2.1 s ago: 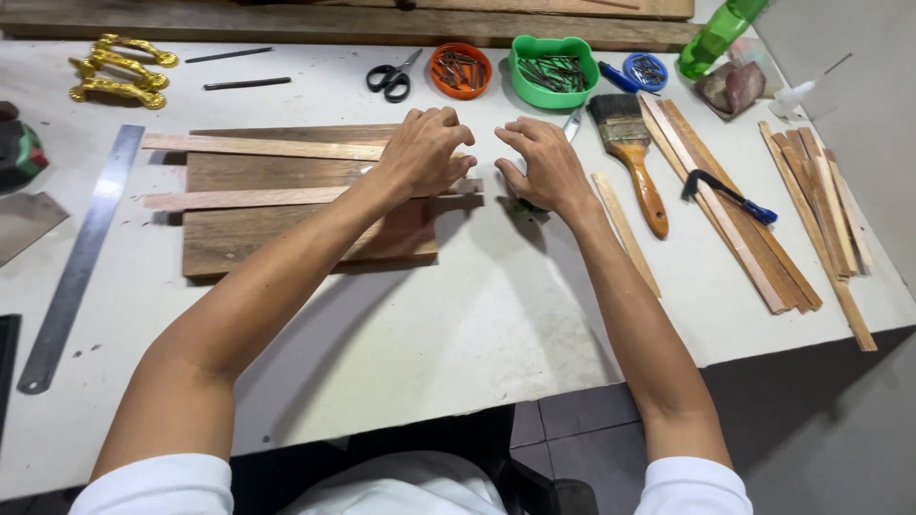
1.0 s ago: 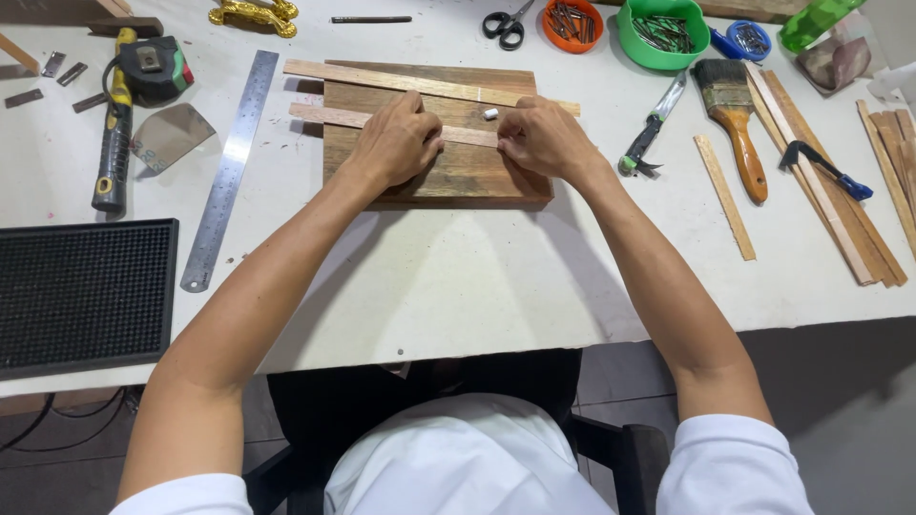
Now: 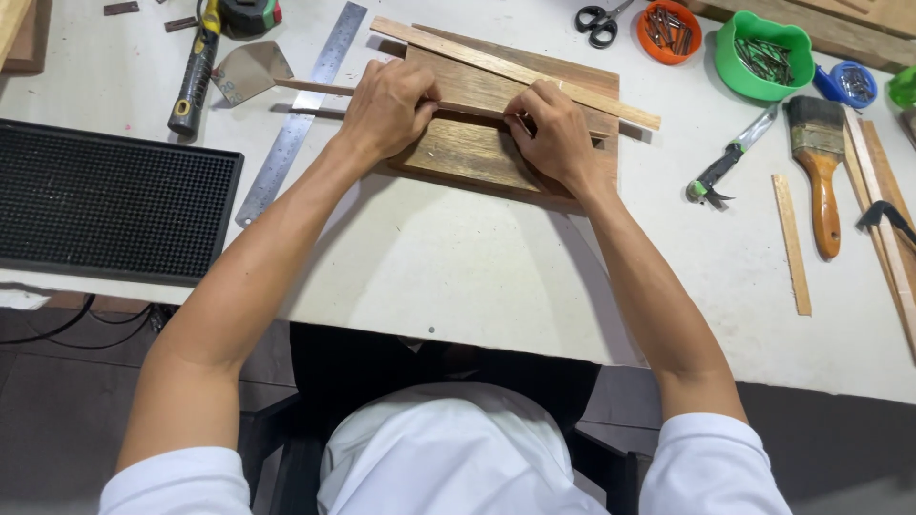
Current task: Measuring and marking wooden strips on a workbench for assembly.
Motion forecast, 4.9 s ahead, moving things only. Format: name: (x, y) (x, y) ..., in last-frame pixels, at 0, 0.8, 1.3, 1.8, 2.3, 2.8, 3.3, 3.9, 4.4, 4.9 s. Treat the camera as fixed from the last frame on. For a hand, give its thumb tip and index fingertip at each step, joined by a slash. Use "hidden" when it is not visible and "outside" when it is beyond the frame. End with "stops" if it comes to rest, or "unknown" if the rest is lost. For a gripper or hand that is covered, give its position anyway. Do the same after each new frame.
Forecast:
piece of sandpaper: (252, 72) (252, 72) (252, 72) (252, 72) (252, 72) (241, 62) (196, 32) (356, 43) (487, 113) (470, 109)
left hand: (433, 104)/(428, 103) (432, 91)/(430, 93) (432, 101)/(423, 94) (411, 134)/(405, 96) (231, 83)/(198, 40) (215, 80)/(184, 61) (172, 44)/(164, 49) (346, 47)/(339, 30) (469, 94)/(476, 94) (448, 108)/(472, 104)
right hand: (509, 119)/(514, 115) (509, 116)/(504, 101) (499, 122)/(500, 114) (434, 116)/(431, 93) (247, 76)/(215, 25) (259, 83)/(221, 40) (193, 47)/(185, 30) (357, 52)/(356, 41) (503, 127)/(490, 107) (515, 122)/(513, 114)

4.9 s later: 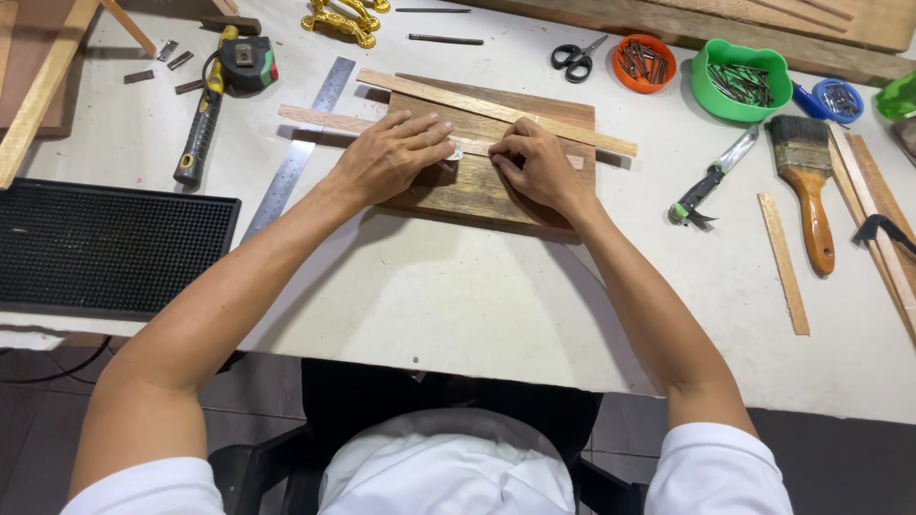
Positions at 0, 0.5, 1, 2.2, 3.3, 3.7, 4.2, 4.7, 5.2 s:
pinkish wooden strip: (432, 139) (428, 145) (425, 145) (427, 144) (418, 143) (429, 142) (413, 145) (402, 140) (408, 149)
piece of sandpaper: (451, 150) (442, 158) (471, 159) (422, 157) (480, 160) (456, 157) (528, 168) (472, 163) (470, 173)
left hand: (428, 152)/(451, 146) (420, 160)/(441, 156) (448, 163)/(467, 163) (406, 172)/(421, 160) (467, 176)/(478, 163) (440, 169)/(454, 160) (514, 179)/(523, 173) (455, 173)/(479, 162) (453, 178)/(473, 172)
right hand: (494, 160)/(491, 152) (488, 159)/(489, 153) (489, 159)/(495, 150) (501, 159)/(506, 156) (495, 161)/(500, 157) (541, 166)/(545, 162) (546, 164)/(552, 156) (530, 168)/(538, 163) (549, 178)/(560, 171)

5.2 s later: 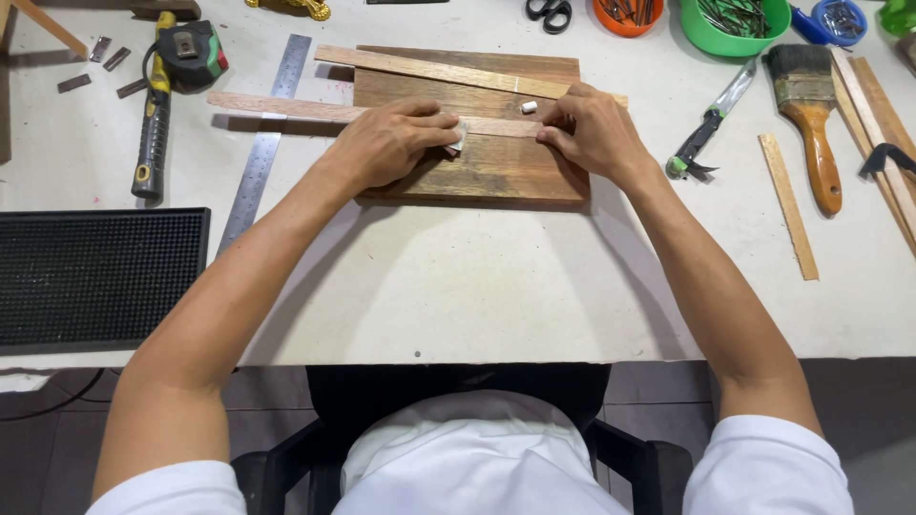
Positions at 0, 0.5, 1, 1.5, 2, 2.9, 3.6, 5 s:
pinkish wooden strip: (384, 117) (383, 114) (374, 110) (393, 108) (372, 108) (380, 114) (357, 110) (369, 114)
piece of sandpaper: (454, 139) (536, 135) (505, 136) (499, 133) (537, 131) (429, 126) (385, 116) (369, 122)
left hand: (436, 147)/(457, 137) (520, 150)/(542, 140) (484, 143)/(510, 139) (480, 144)/(503, 131) (522, 147)/(538, 131) (417, 142)/(427, 130) (370, 137)/(385, 111) (362, 146)/(375, 122)
right hand: (540, 136)/(551, 128) (554, 136)/(550, 122) (550, 130)/(555, 126) (572, 130)/(571, 122) (559, 133)/(557, 126) (448, 127)/(441, 114) (409, 120)/(411, 113) (419, 109)/(418, 107)

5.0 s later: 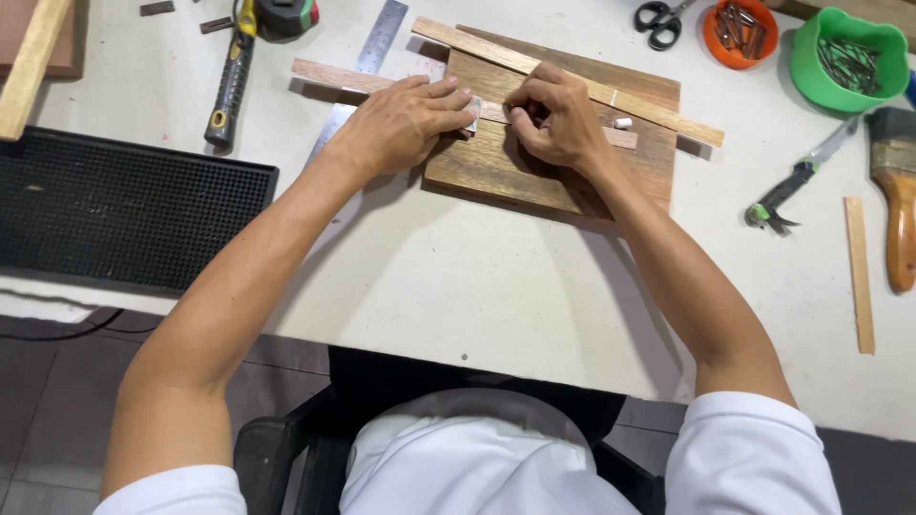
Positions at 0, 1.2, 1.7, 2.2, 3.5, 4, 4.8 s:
piece of sandpaper: (468, 114) (480, 113) (493, 117) (486, 118) (460, 103) (515, 109) (496, 104)
left hand: (455, 137)/(473, 115) (475, 139)/(485, 116) (492, 144)/(498, 119) (484, 150)/(493, 121) (456, 148)/(462, 103) (506, 160)/(515, 109) (490, 171)/(499, 102)
right hand: (516, 110)/(513, 108) (518, 127)/(520, 117) (513, 126)/(514, 113) (521, 121)/(523, 109) (524, 126)/(526, 120) (539, 129)/(539, 116) (529, 117)/(540, 116)

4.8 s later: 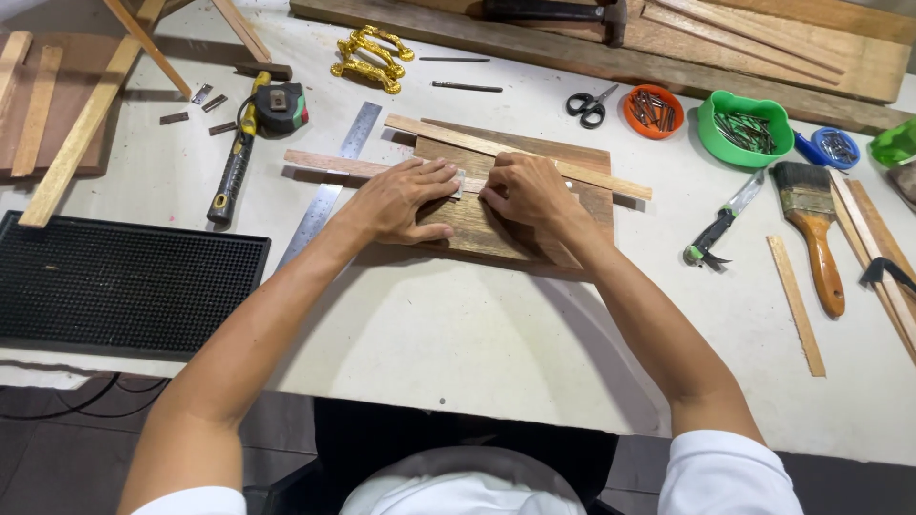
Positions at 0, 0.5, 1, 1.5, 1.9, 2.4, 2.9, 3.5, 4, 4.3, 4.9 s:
pinkish wooden strip: (432, 179) (420, 175) (430, 178) (433, 170) (446, 162) (445, 162) (449, 165) (447, 166) (446, 162) (445, 166) (447, 184)
piece of sandpaper: (454, 183) (466, 182) (429, 181) (455, 176) (465, 166) (446, 169) (459, 173) (485, 178) (460, 170) (485, 174) (446, 182)
left hand: (453, 238)/(457, 182) (464, 248)/(468, 178) (434, 241)/(436, 176) (467, 227)/(460, 176) (479, 217)/(470, 160) (448, 234)/(444, 167) (457, 230)/(459, 171) (485, 236)/(484, 174) (461, 221)/(461, 171) (477, 195)/(481, 171) (441, 170)/(452, 162)
right hand: (484, 192)/(494, 190) (478, 192)/(481, 187) (476, 191)/(492, 190) (481, 178)/(488, 170) (494, 173)/(500, 166) (489, 174)/(496, 168) (495, 176)/(503, 171) (494, 176)/(500, 171) (493, 175)/(497, 169) (496, 180)/(500, 173) (498, 197)/(503, 189)

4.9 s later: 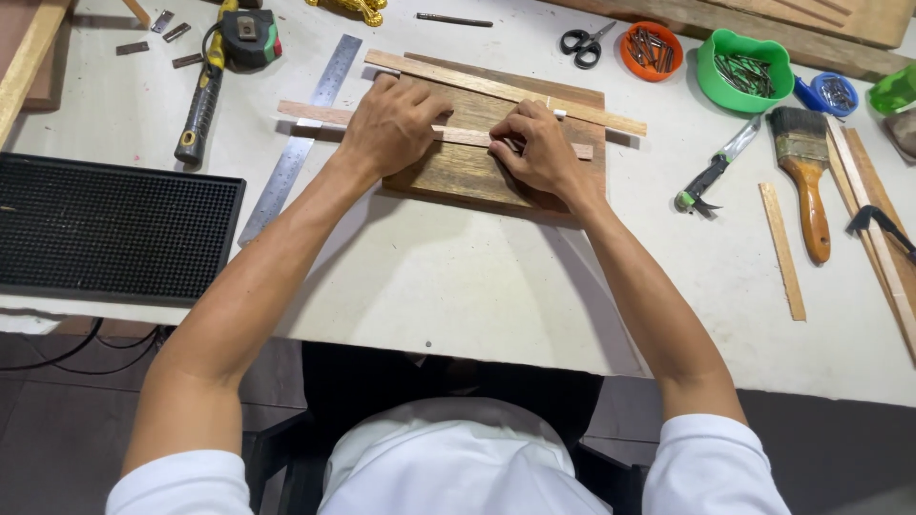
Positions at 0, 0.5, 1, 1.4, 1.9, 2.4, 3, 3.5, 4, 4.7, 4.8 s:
pinkish wooden strip: (437, 132) (439, 135) (442, 135) (440, 137) (430, 138) (432, 141) (419, 144) (445, 134) (505, 133) (547, 149) (542, 149)
piece of sandpaper: (434, 124) (450, 129) (423, 128) (473, 135) (411, 132) (278, 152) (232, 177) stops
left hand: (430, 115)/(442, 106) (454, 134)/(446, 114) (430, 131)/(420, 113) (480, 140)/(471, 119) (418, 127)/(405, 108) (291, 122)/(289, 119) (296, 143)/(288, 115) (351, 118)/(350, 116) (421, 122)/(419, 104) (467, 141)/(467, 133) (462, 144)/(460, 136)
right hand: (492, 147)/(497, 138) (496, 148)/(502, 140) (498, 149)/(509, 143) (499, 152)/(510, 145) (490, 153)/(502, 148) (343, 173)/(331, 142) (340, 161)/(330, 135) (396, 143)/(397, 125) (466, 145)/(464, 118) (529, 154)/(532, 143) (524, 154)/(526, 141)

